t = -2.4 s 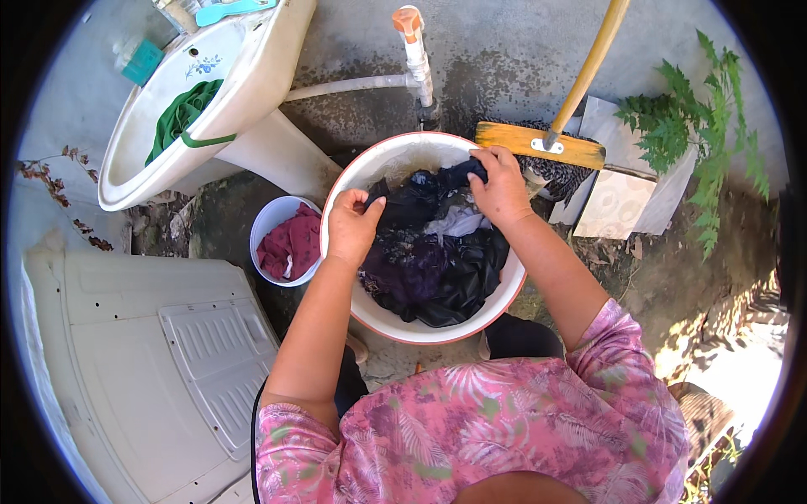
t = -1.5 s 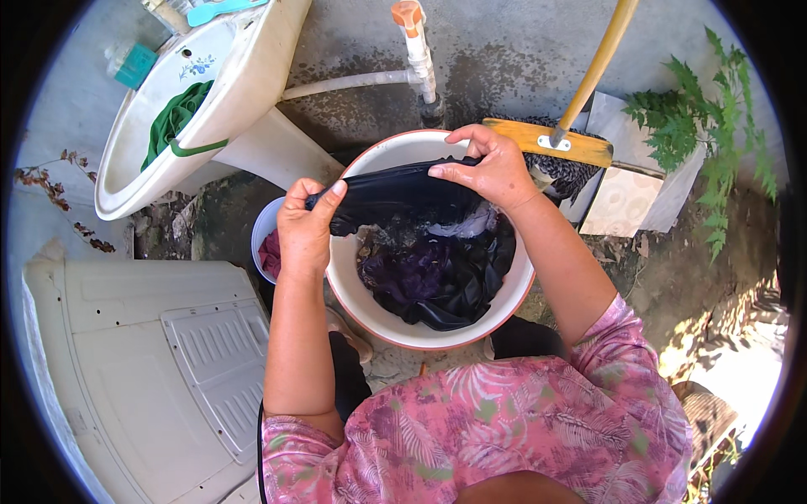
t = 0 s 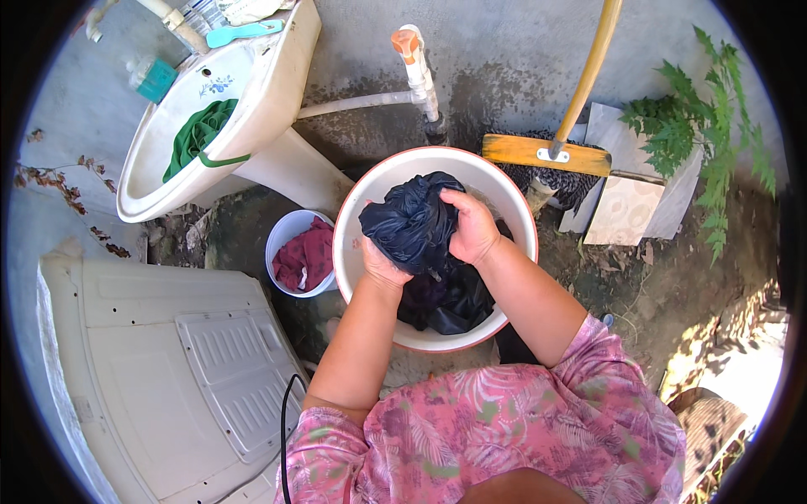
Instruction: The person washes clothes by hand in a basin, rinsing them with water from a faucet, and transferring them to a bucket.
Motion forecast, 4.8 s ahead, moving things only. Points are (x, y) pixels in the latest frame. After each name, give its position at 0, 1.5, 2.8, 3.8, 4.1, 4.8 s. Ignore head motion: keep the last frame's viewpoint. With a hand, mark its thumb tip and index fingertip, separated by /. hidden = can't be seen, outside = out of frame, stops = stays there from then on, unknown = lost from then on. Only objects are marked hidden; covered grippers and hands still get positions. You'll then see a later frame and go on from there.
dark navy garment: (410, 222) (224, 107) stops
purple garment: (429, 292) (429, 292) (405, 180) (387, 202) (407, 207) (417, 250)
left hand: (377, 201)/(416, 189) (144, 111)/(172, 133) (370, 192)/(348, 194) (409, 224)/(397, 203) (389, 213)/(402, 193) (402, 221)/(422, 217)
right hand: (440, 195)/(421, 182) (451, 259)/(452, 220) (475, 138)/(480, 132) (404, 186)/(393, 177) (443, 180)/(423, 191) (415, 245)/(422, 247)

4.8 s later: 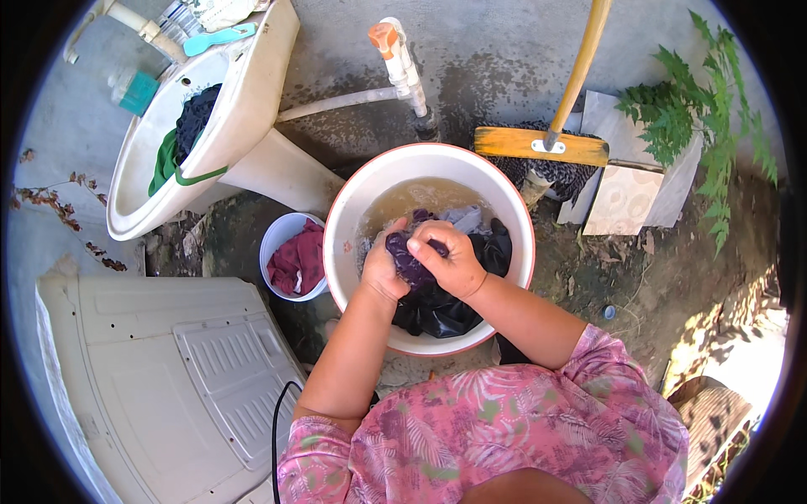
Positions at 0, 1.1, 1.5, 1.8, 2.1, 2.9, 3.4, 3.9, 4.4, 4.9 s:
purple garment: (411, 251) (313, 144) (171, 151) stops
dark patterned shorts with plaid trim: (448, 309) (448, 309) (448, 309) (448, 309) (440, 285) (432, 280) (429, 286) (466, 254) (478, 232) (442, 241)
light gray garment with dotted patch: (463, 220) (442, 224) (438, 225) (427, 229) (412, 220) (393, 229) (412, 217) (365, 239) (330, 260) (364, 251)
left hand: (395, 221)/(415, 216) (307, 126)/(294, 134) (209, 155)/(146, 144) (395, 243)/(385, 211) (412, 263)/(398, 246) (359, 209)/(361, 206) (397, 249)/(379, 229) (334, 222)/(340, 219) (285, 204)/(286, 212) (362, 245)/(348, 220)
right hand: (408, 248)/(415, 249) (451, 178)/(423, 195) (456, 224)/(460, 203) (428, 236)/(429, 229) (425, 209)/(424, 203) (437, 259)/(439, 225) (445, 282)/(440, 270) (551, 196)/(557, 190) (576, 154)/(583, 154) (453, 267)/(432, 241)

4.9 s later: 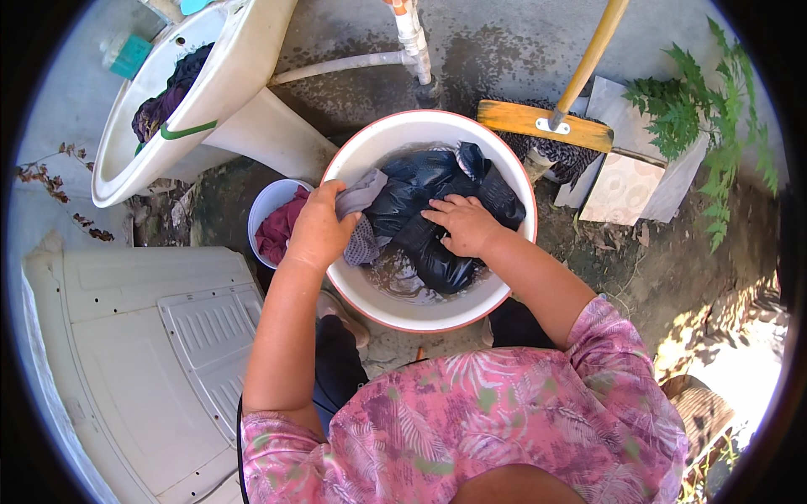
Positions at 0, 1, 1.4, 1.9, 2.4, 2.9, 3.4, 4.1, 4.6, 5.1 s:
dark patterned shorts with plaid trim: (439, 212) (458, 187) (420, 190) (450, 173) (377, 170) (423, 207) (423, 203) (444, 197) (420, 129) (405, 145)
light gray garment with dotted patch: (359, 214) (409, 272) stops
left hand: (355, 212)/(341, 186) (326, 195)/(333, 205) (306, 169)/(302, 170) (423, 195)/(419, 192) (274, 115)/(299, 80) (414, 239)/(383, 184) (412, 246)/(403, 201) (383, 247)/(379, 221) (285, 127)/(275, 93) (414, 38)/outside
right hand: (448, 240)/(427, 212) (564, 132)/(581, 140) (510, 156)/(511, 150) (513, 138)/(508, 117) (391, 229)/(400, 164) (449, 245)/(438, 175) (429, 239)/(420, 191) (476, 161)/(470, 153) (588, 40)/(559, 29) (407, 143)/(398, 100)

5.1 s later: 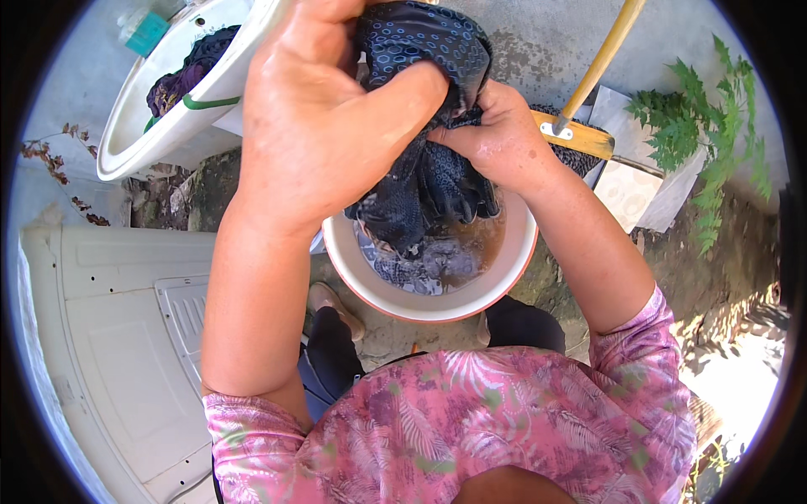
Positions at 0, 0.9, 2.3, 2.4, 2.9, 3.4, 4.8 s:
dark patterned shorts with plaid trim: (422, 139) (470, 156) (177, 69) (184, 62) (175, 72) stops
light gray garment with dotted patch: (416, 262) (416, 262) (416, 262) (416, 262) (429, 224) (408, 213) (424, 213)
left hand: (453, 38)/outside (483, 146)/(481, 109) (142, 100)/(129, 87) (143, 99)/(122, 79) (397, 228)/(373, 201) (392, 192)/(421, 196) (386, 186)/(415, 192)
right hand: (425, 136)/(419, 96) (508, 140)/(488, 113) (464, 232)/(466, 198) (449, 239)/(449, 203) (459, 198)/(471, 168) (389, 234)/(397, 221) (443, 174)/(427, 184)

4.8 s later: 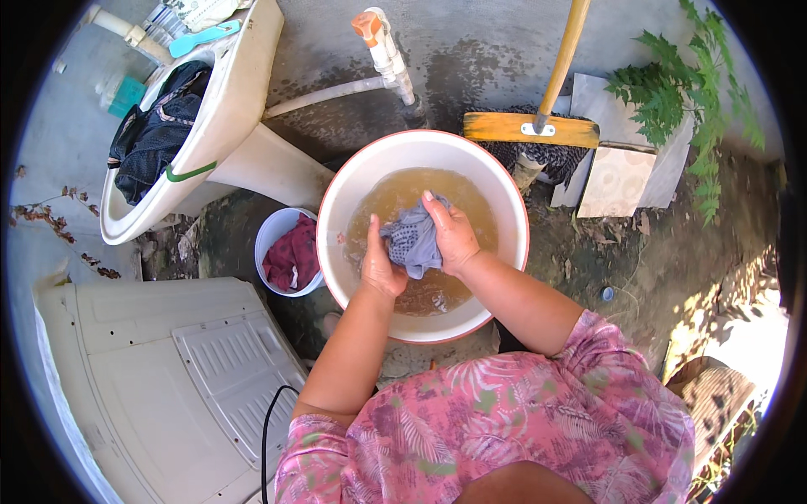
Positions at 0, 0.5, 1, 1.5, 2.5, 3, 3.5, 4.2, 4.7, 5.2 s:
orange and white basin: (422, 236) (422, 236) (422, 236) (422, 236) (426, 236) (423, 236) (421, 236) (401, 203) (405, 203) (398, 199)
light gray garment with dotted patch: (414, 237) (443, 224) (443, 239) (171, 88) (184, 85) stops
left hand: (375, 215)/(405, 216) (480, 274)/(469, 225) (459, 219)/(445, 218) (145, 91)/(108, 106) (339, 271)/(335, 268) (340, 268)/(337, 266) (343, 266)/(339, 264) (317, 223)/(323, 221) (317, 216)/(325, 217) (308, 212)/(318, 214)
right hand: (427, 195)/(413, 208) (452, 208)/(415, 211) (446, 203)/(420, 208) (455, 226)/(454, 198) (509, 224)/(513, 221) (510, 221)/(513, 220) (516, 221)/(515, 211) (491, 137)/(488, 129) (490, 129)/(488, 126) (474, 111)/(482, 111)

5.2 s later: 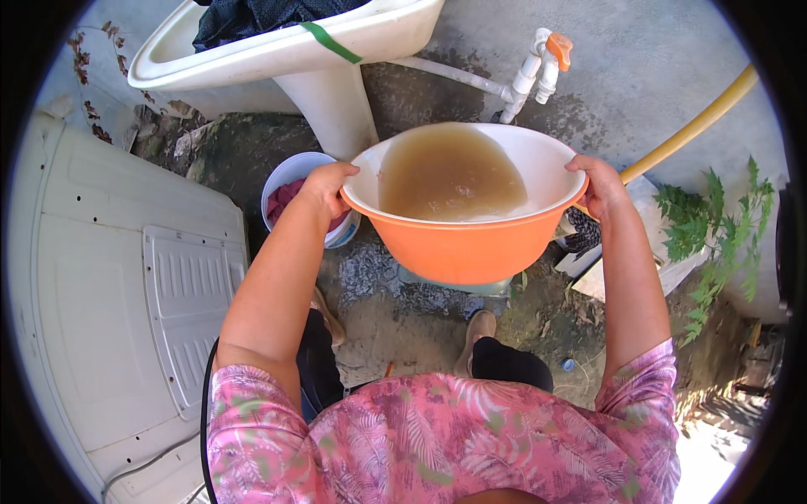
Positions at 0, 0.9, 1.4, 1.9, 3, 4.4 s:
orange and white basin: (464, 202) (445, 167) (456, 231) (469, 238) (412, 200) (478, 228)
left hand: (357, 168)/(363, 175) (333, 128)/(340, 131) (346, 210)/(356, 205) (363, 217)/(370, 211) (368, 234)/(369, 236) (396, 224)/(399, 198)
right hand: (568, 163)/(573, 166) (550, 110)/(560, 124) (558, 241)/(555, 233) (583, 226)/(586, 230) (400, 100)/(441, 113) (566, 60)/(572, 40)

